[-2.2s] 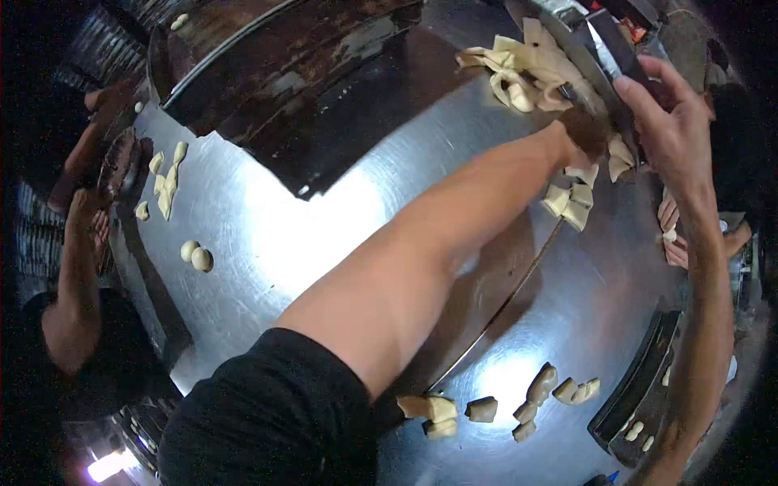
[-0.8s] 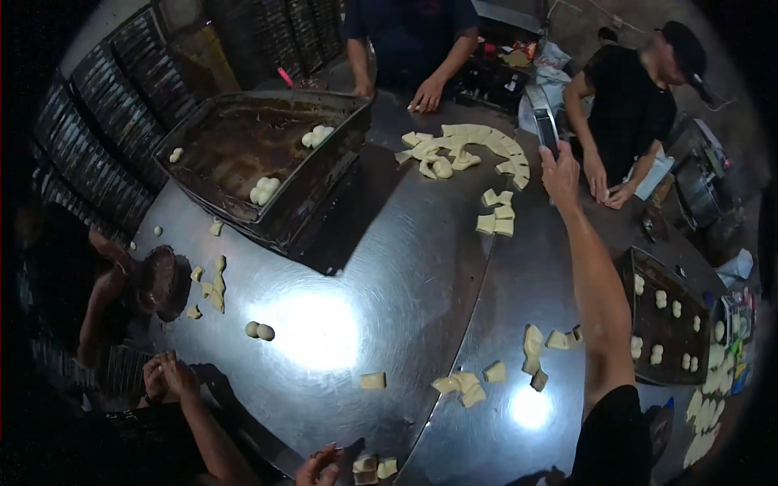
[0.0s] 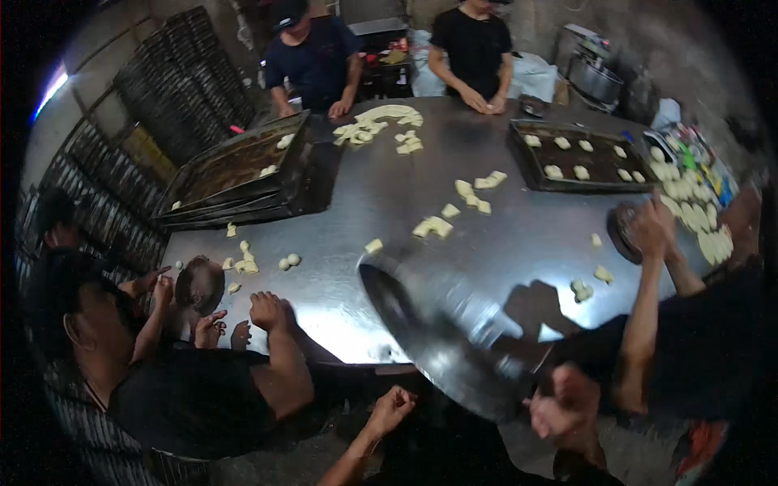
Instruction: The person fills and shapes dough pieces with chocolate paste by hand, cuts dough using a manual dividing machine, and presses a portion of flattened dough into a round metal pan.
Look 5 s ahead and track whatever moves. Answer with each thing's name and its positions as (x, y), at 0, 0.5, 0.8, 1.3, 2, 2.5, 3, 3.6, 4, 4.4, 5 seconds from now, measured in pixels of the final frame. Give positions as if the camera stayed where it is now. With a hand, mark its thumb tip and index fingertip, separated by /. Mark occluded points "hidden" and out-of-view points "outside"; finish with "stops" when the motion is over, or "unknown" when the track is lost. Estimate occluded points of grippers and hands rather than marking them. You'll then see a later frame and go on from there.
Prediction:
round metal pan with handle: (444, 338) (609, 483) (673, 453) (696, 385) (674, 275) (663, 267) (698, 239) (698, 239) (698, 237) (678, 259) (674, 261)
pastry brush with orange-tipped handle: hidden hidden hidden (724, 237) (724, 237) (724, 237) (722, 237) (697, 179) (714, 220) (720, 220) (692, 253)
left hand: (410, 401)/(406, 399) (506, 460)/(502, 454) (633, 428)/(629, 443) (690, 366)/(688, 357) (668, 287)/(663, 282) (666, 276)/(660, 274) (707, 244)/(704, 239) (710, 252)/(707, 252) (703, 248)/(698, 248) (686, 268)/(683, 264) (661, 271)/(655, 266)
right hand: (542, 401)/(538, 381) outside unknown

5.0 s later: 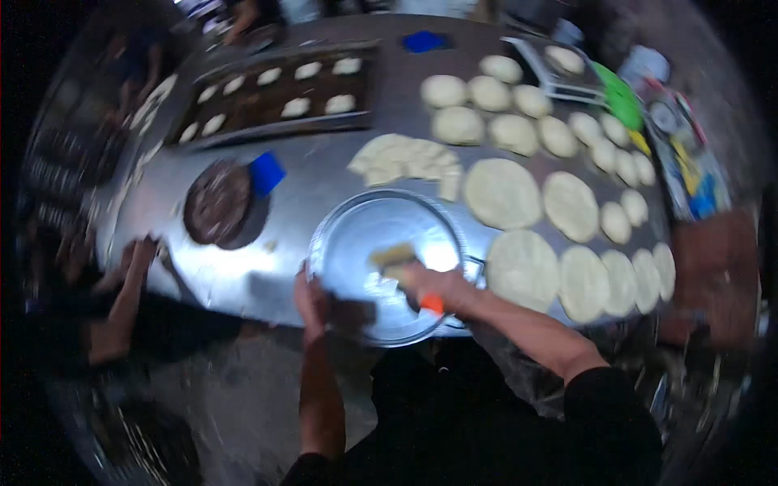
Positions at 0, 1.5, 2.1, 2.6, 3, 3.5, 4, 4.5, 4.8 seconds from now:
round metal pan with handle: (387, 267) (362, 258) (362, 258) (362, 258) (362, 258) (362, 258) (362, 258) (362, 258) (382, 290)
pastry brush with orange-tipped handle: (407, 273) (518, 282) (605, 282) stops
flattened dough disc: (521, 270) (521, 270) (512, 286) (509, 290) (510, 291) (524, 297) (393, 277) (360, 259) (384, 289)
left hand: (317, 272)/(312, 259) (286, 263)/(280, 253) (527, 251)/(530, 245) (519, 273)/(526, 264) (516, 274)/(522, 258) (518, 281)/(520, 262) (354, 277)/(349, 251) (363, 289)/(350, 257) (384, 307)/(369, 277)
right hand: (409, 292)/(401, 282) (499, 286)/(501, 275) (545, 271)/(546, 252) (534, 289)/(539, 272) (534, 297)/(537, 278) (530, 305)/(539, 277) (429, 293)/(432, 256) (348, 256)/(359, 228) (369, 277)/(372, 249)

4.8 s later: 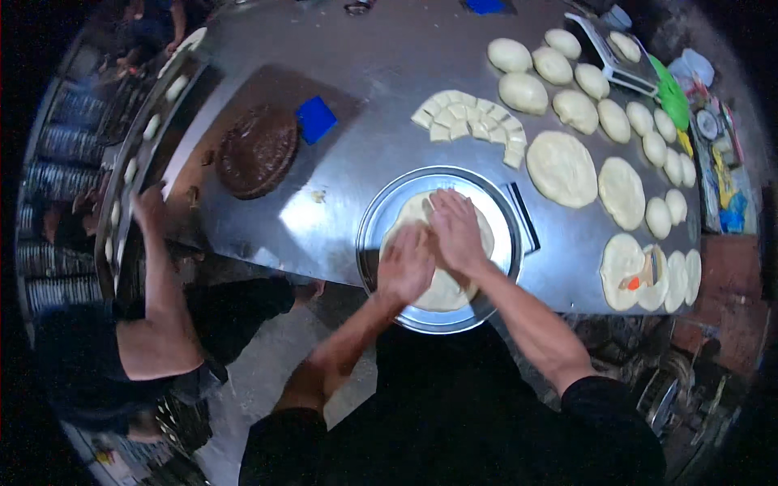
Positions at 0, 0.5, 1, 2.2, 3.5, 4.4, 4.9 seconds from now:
round metal pan with handle: (439, 250) (458, 270) (454, 264) (455, 261) (473, 271) (465, 265) (466, 257)
flattened dough disc: (436, 249) (461, 267) (455, 261) (458, 258) (474, 270) (464, 264) (467, 256)
left hand: (436, 269)/(423, 235) (445, 265)/(443, 234) (441, 259)/(433, 226) (445, 240)/(438, 204) (473, 236)/(475, 204) (411, 224)/(415, 208) (463, 232)/(469, 205)
right hand: (425, 235)/(428, 206) (458, 246)/(465, 216) (473, 231)/(478, 209) (464, 238)/(474, 206) (490, 249)/(501, 220) (451, 236)/(463, 204) (491, 240)/(506, 211)

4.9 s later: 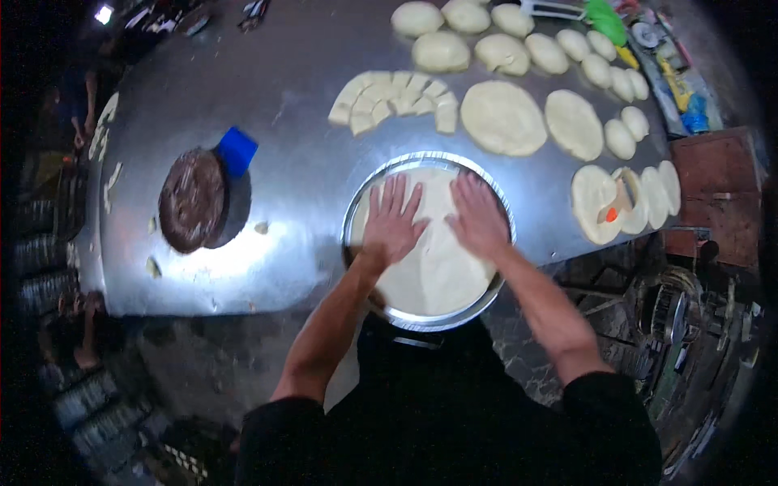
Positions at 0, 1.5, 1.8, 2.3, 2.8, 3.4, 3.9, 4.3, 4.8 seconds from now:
round metal pan with handle: (428, 241) (424, 250) (439, 253) (441, 251) (443, 262) (454, 241) (452, 247) (455, 242) (527, 311)
flattened dough disc: (428, 241) (424, 250) (440, 251) (441, 251) (443, 260) (456, 240) (454, 247) (460, 243) (530, 312)
left hand: (418, 216)/(415, 186) (410, 224)/(395, 190) (416, 240)/(406, 205) (436, 224)/(440, 190) (443, 232)/(446, 197) (380, 224)/(376, 198) (457, 211)/(459, 178) (377, 247)/(380, 256) (489, 314)/(490, 301)
right hand: (450, 214)/(457, 180) (441, 221)/(452, 191) (448, 219)/(461, 188) (449, 234)/(464, 195) (459, 239)/(477, 201) (422, 246)/(429, 208) (472, 218)/(484, 190) (526, 250)/(537, 232) (549, 354)/(545, 348)

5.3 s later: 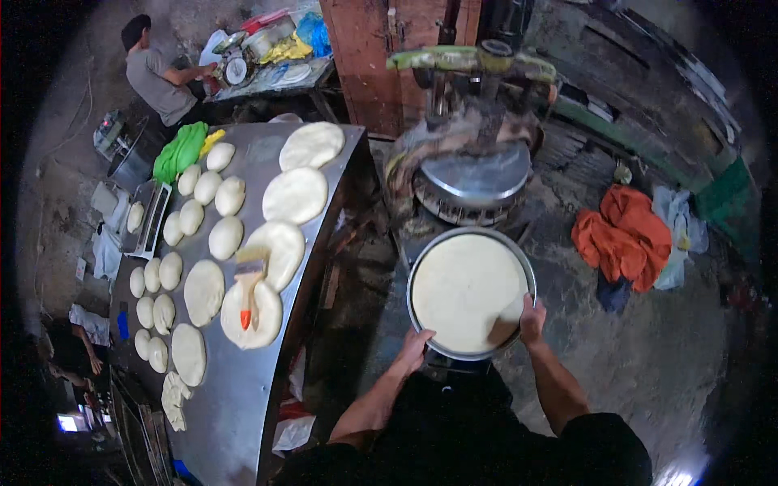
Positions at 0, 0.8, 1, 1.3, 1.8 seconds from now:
round metal pan with handle: (470, 293) (486, 198) stops
long metal dough divider lever: (450, 24) (450, 24) outside (557, 117) (478, 203)
left hand: (433, 329)/(434, 320) (481, 171)/(482, 172) (452, 61)/(435, 59) (662, 226)/(662, 204) (574, 317)/(574, 309)

